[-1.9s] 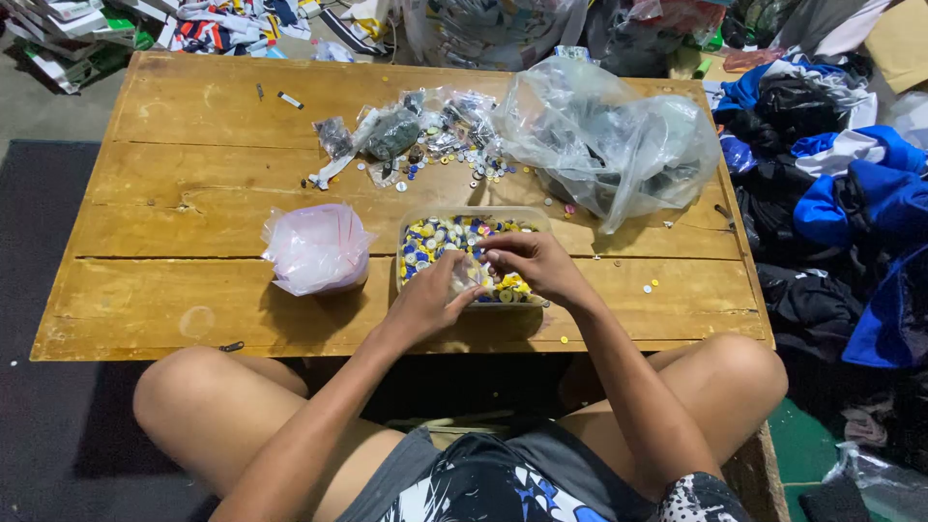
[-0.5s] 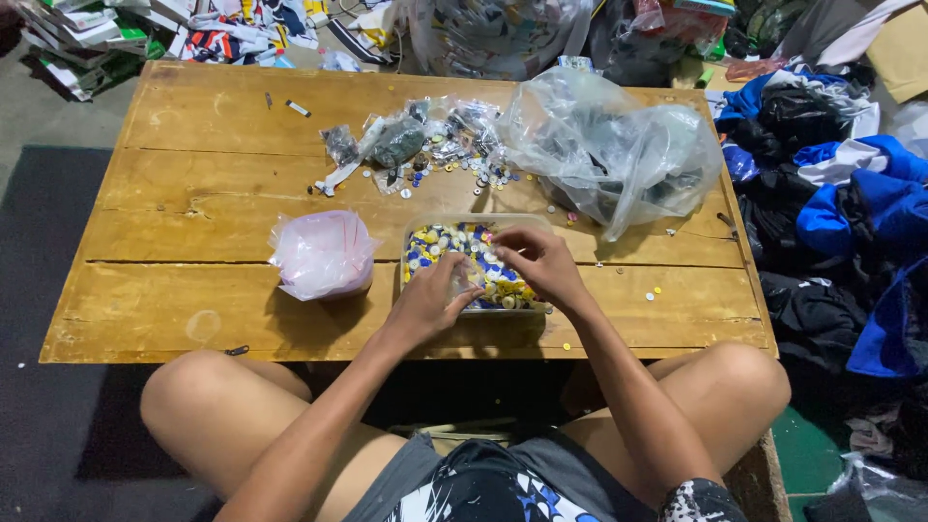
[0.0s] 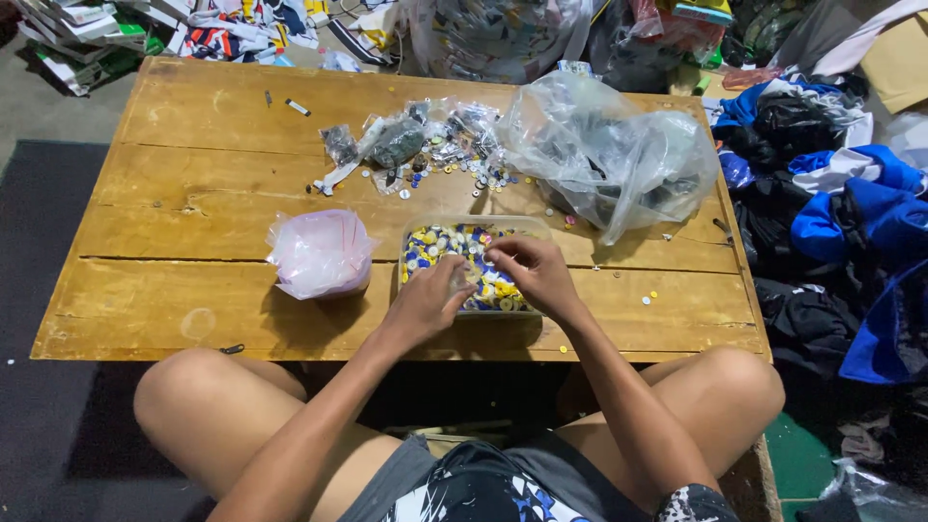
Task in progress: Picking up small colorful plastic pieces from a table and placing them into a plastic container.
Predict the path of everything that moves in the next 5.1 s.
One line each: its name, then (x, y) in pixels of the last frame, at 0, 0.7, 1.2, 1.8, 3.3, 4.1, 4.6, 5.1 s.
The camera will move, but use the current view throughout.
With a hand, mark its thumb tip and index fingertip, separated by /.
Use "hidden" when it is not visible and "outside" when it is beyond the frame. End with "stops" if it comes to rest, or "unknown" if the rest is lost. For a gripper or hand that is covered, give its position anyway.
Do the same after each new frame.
right hand: (490, 254)/(483, 245) (494, 277)/(491, 273) (498, 268)/(492, 255) (502, 259)/(493, 250) (477, 277)/(474, 268) (480, 278)/(474, 274) (487, 274)/(479, 269) (484, 281)/(475, 268)

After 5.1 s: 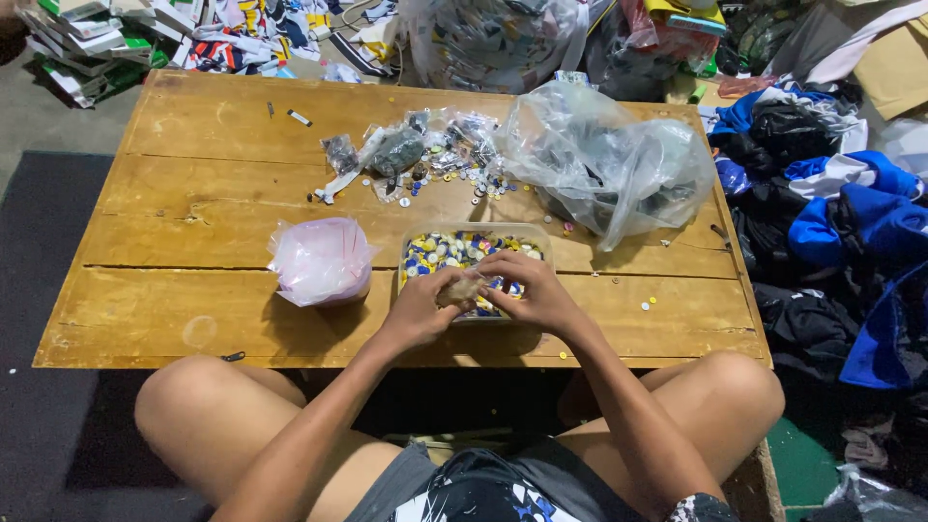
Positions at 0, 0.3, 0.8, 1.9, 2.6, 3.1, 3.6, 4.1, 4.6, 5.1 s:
right hand: (481, 288)/(472, 276) (481, 290)/(473, 280) (482, 288)/(474, 282) (490, 282)/(483, 276) (492, 271)/(488, 265) (491, 269)/(488, 265) (498, 272)/(488, 266) (496, 267)/(485, 261) (499, 267)/(488, 255) (489, 265)/(486, 246)

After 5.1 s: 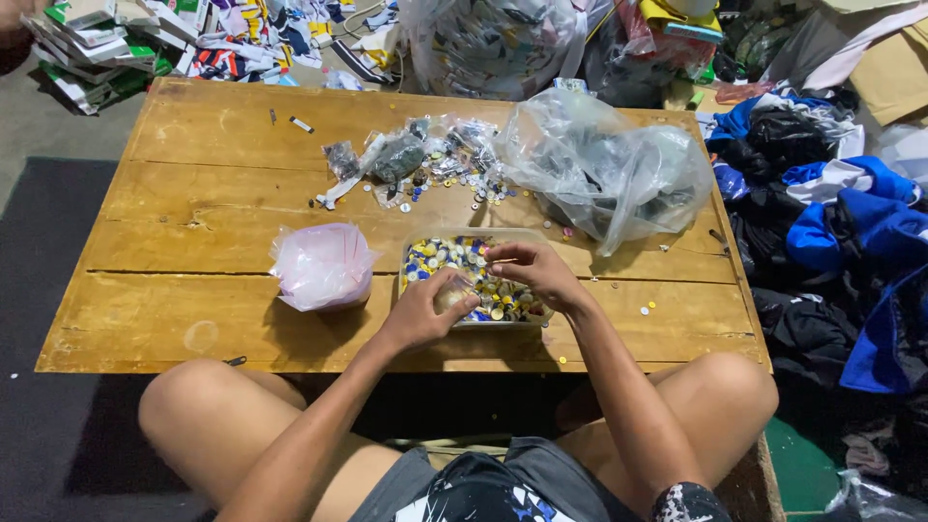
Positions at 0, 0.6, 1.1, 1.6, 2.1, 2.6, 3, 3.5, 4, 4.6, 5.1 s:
right hand: (490, 269)/(488, 251) (496, 282)/(485, 268) (496, 268)/(484, 261) (486, 289)/(481, 270) (493, 275)/(485, 268) (494, 272)/(484, 257) (505, 253)/(490, 241) (495, 271)/(488, 243) (501, 270)/(483, 256) (497, 266)/(485, 252) (482, 271)/(474, 249)

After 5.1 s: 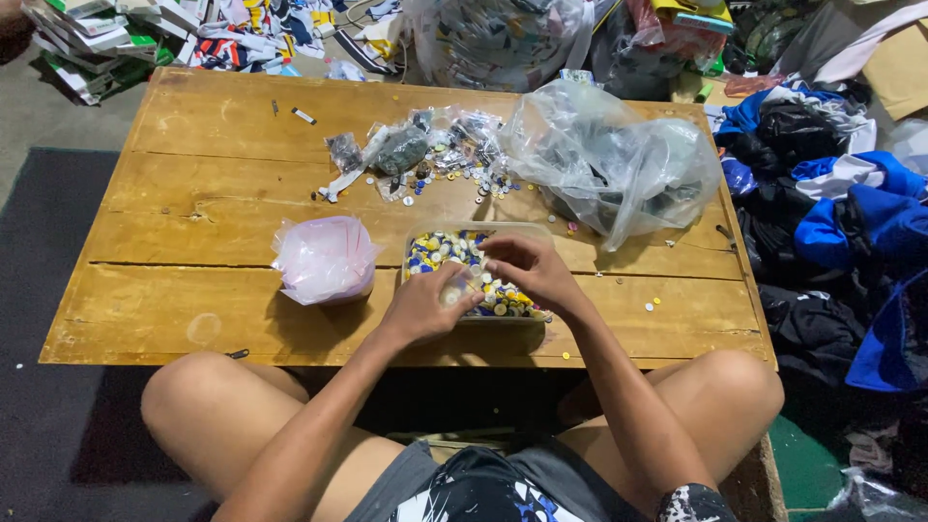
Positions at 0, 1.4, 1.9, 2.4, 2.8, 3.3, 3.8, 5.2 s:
right hand: (485, 266)/(477, 243) (503, 274)/(492, 261) (503, 274)/(502, 264) (503, 272)/(498, 266) (504, 270)/(498, 269) (506, 268)/(501, 261) (505, 262)/(497, 254) (490, 261)/(490, 238)

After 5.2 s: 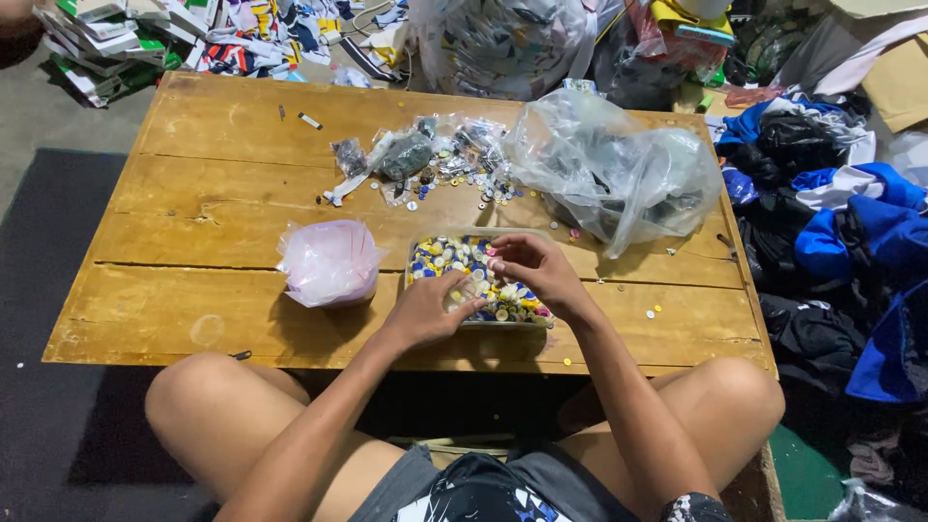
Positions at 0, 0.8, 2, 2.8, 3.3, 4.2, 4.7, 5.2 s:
small clear plastic zip bag: (464, 293) (465, 291) (459, 286) (450, 275) stops
left hand: (479, 304)/(471, 291) (478, 313)/(479, 279) (479, 299)/(471, 278) (476, 280)/(465, 261) (475, 277)/(465, 266) stops
right hand: (493, 266)/(493, 244) (491, 267)/(485, 256) (506, 274)/(494, 261) (497, 305)/(493, 277) (504, 274)/(496, 262) (497, 276)/(505, 269) (507, 260)/(513, 255) (515, 268)/(507, 264)

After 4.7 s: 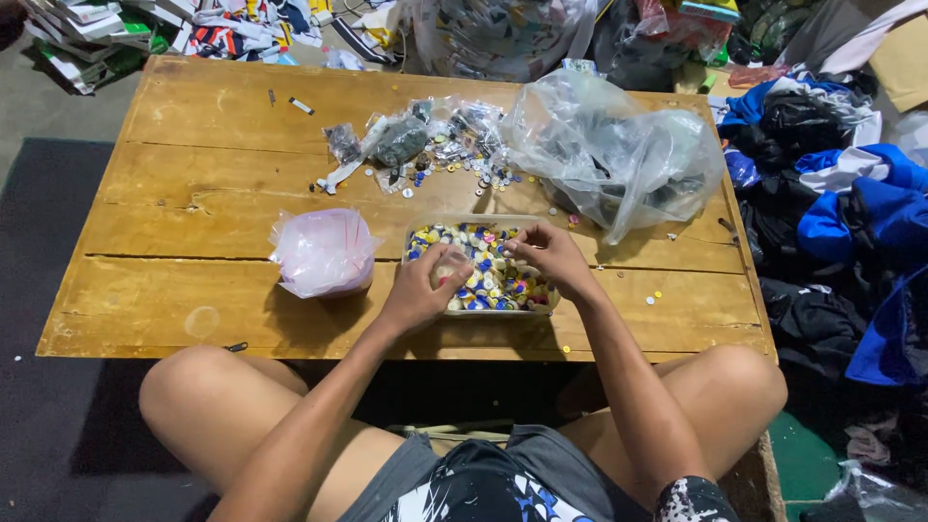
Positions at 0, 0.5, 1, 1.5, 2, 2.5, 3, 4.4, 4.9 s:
small clear plastic zip bag: (450, 268) (452, 269) (451, 269) (462, 274) (464, 277) (470, 278) (468, 277) (467, 282) (461, 272)
left hand: (476, 269)/(466, 256) (474, 270)/(465, 260) (472, 272)/(464, 260) (476, 284)/(467, 267) (475, 293)/(474, 264) (470, 297)/(479, 262) (473, 293)/(477, 272) (476, 297)/(482, 267) (480, 280)/(476, 262)
right hand: (506, 249)/(512, 243) (514, 257)/(506, 252) (508, 264)/(499, 256) (490, 264)/(484, 245) (480, 273)/(474, 258) (486, 275)/(479, 261) (482, 279)/(474, 266) (481, 274)/(476, 266) (490, 279)/(495, 230)

